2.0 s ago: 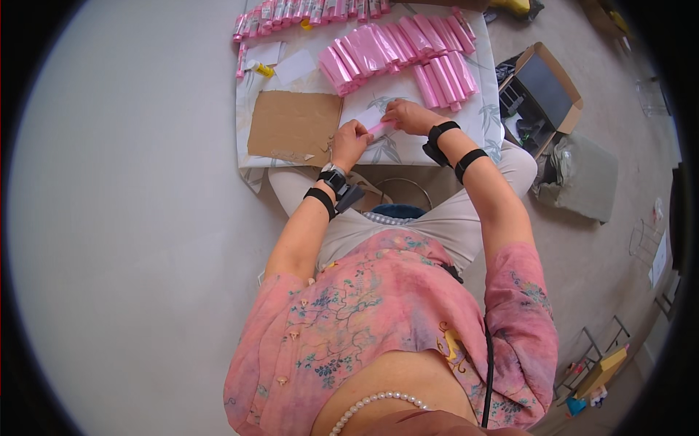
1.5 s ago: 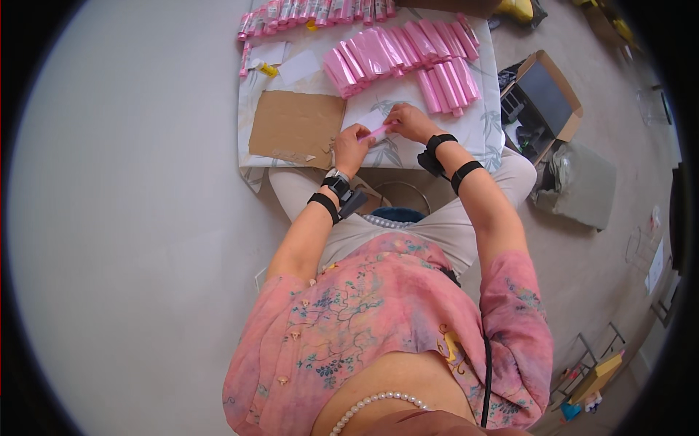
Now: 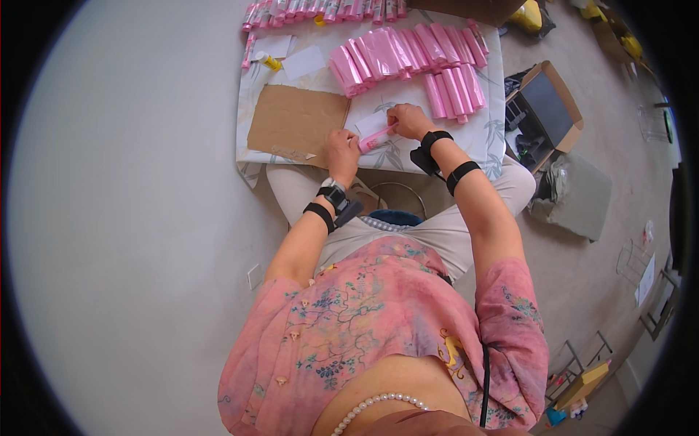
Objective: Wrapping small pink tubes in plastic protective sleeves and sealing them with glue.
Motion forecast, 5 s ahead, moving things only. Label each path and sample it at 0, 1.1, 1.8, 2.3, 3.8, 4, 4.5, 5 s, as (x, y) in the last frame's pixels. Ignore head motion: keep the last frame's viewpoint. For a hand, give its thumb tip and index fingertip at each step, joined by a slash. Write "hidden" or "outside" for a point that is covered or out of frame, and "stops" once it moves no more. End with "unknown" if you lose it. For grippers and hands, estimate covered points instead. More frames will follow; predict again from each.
left hand: (359, 140)/(356, 142) (377, 150)/(381, 135) (376, 147)/(376, 134) (376, 150)/(375, 139) (377, 148)/(381, 136) (376, 147)/(380, 135) (377, 147)/(378, 137) (376, 141)/(374, 136)
right hand: (390, 133)/(393, 125) (399, 149)/(386, 137) (401, 139)/(389, 126) (401, 141)/(390, 131) (396, 137)/(389, 129) (410, 133)/(405, 120) (394, 138)/(388, 132) (391, 133)/(386, 129)

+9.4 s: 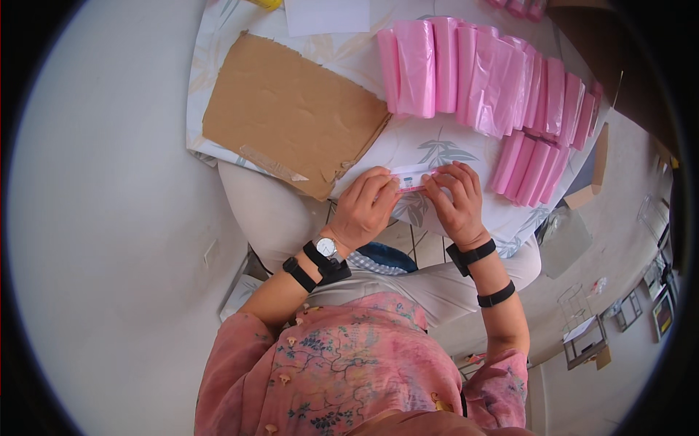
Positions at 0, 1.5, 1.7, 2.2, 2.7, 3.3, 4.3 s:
pink plastic roll: (411, 181) (427, 179) (477, 240) (533, 365) (540, 384) (545, 386) (555, 355)
white printed label sleeve: (411, 178) (427, 166) (484, 230) (545, 363) (549, 383) (554, 386) (560, 356)
left hand: (395, 193)/(395, 181) (420, 200)/(425, 192) (455, 271)/(478, 269) (499, 371)/(532, 392) (509, 390)/(533, 412) (520, 395)/(542, 409) (534, 368)/(554, 384)
right hand: (427, 192)/(426, 178) (425, 176)/(419, 163) (469, 239)/(472, 216) (520, 358)/(548, 340) (535, 374)/(551, 363) (536, 376)/(563, 363) (547, 346)/(572, 325)

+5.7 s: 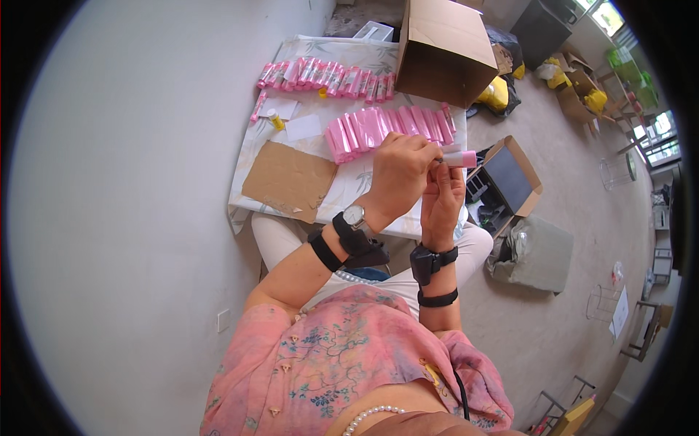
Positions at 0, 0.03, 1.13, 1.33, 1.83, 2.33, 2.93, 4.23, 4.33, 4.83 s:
pink plastic roll: (440, 159) (440, 159) (442, 156) (442, 156) (448, 161) (455, 171) (460, 177) (439, 174) (434, 177) (419, 181)
white printed label sleeve: (446, 159) (446, 159) (447, 155) (446, 155) (453, 161) (460, 171) (463, 178) (442, 174) (438, 176) (420, 180)
left hand: (434, 162)/(437, 158) (435, 162)/(438, 158) (433, 156)/(434, 142) (433, 156)/(433, 142) (439, 165)/(447, 153) (442, 175)/(450, 164) (440, 182)/(444, 166) (424, 186)/(432, 174) (422, 190)/(431, 178) (398, 199)/(412, 189)
right hand: (444, 168)/(444, 153) (444, 167)/(444, 153) (447, 163)/(447, 148) (447, 162)/(447, 149) (452, 171)/(450, 156) (457, 181)/(458, 161) (460, 188)/(458, 169) (442, 182)/(437, 164) (439, 183)/(433, 167) (428, 174)/(421, 168)

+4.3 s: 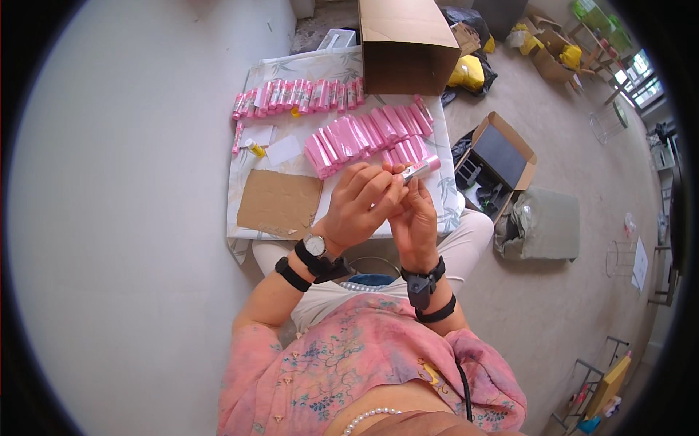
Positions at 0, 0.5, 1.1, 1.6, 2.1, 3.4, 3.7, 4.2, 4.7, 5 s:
pink plastic roll: (407, 175) (393, 183) (392, 190) (385, 196) (374, 201) (362, 201) (357, 208) (353, 219) (360, 226) (361, 230)
white printed label sleeve: (411, 173) (395, 182) (392, 190) (386, 198) (376, 200) (361, 202) (355, 208) (351, 218) (358, 224) (359, 230)
left hand: (397, 192)/(401, 178) (376, 205)/(387, 192) (374, 215)/(388, 200) (377, 219)/(373, 216) (363, 232)/(362, 228) (343, 220)/(341, 221) (335, 222)/(332, 219) (332, 229)/(326, 222) (337, 237)/(323, 232) (339, 243)/(321, 240)
right hand: (415, 180)/(406, 165) (402, 174)/(395, 168) (416, 170)/(388, 184) (405, 177)/(381, 197) (394, 179)/(368, 203) (375, 187)/(366, 191) (369, 203)/(366, 197) (365, 229)/(361, 210) (369, 237)/(374, 216) (372, 243)/(380, 223)

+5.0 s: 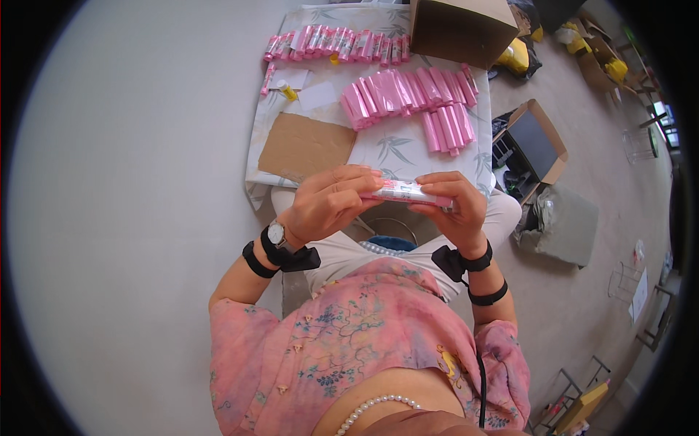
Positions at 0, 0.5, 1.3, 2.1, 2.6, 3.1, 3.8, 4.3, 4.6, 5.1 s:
pink plastic roll: (404, 192) (406, 195) (399, 194) (407, 198) (406, 201) (390, 163) (367, 153) stops
white printed label sleeve: (402, 191) (404, 195) (396, 194) (407, 198) (406, 201) (391, 162) (366, 154) stops
left hand: (378, 201)/(362, 196) (374, 205)/(354, 210) (372, 206)/(359, 207) (392, 210)/(403, 193) (392, 213)/(402, 201) (379, 182)/(383, 171) (358, 167)/(354, 151) (349, 153)/(353, 143) (350, 156)/(354, 140) (360, 169)/(362, 146)
right hand: (411, 208)/(425, 187) (409, 212)/(436, 198) (409, 207)/(409, 189) (416, 205)/(420, 189) (411, 212)/(423, 195) (396, 172)/(396, 147) (372, 154)/(371, 146) (366, 150)/(368, 142) (364, 150)/(367, 141) (361, 154)/(364, 144)

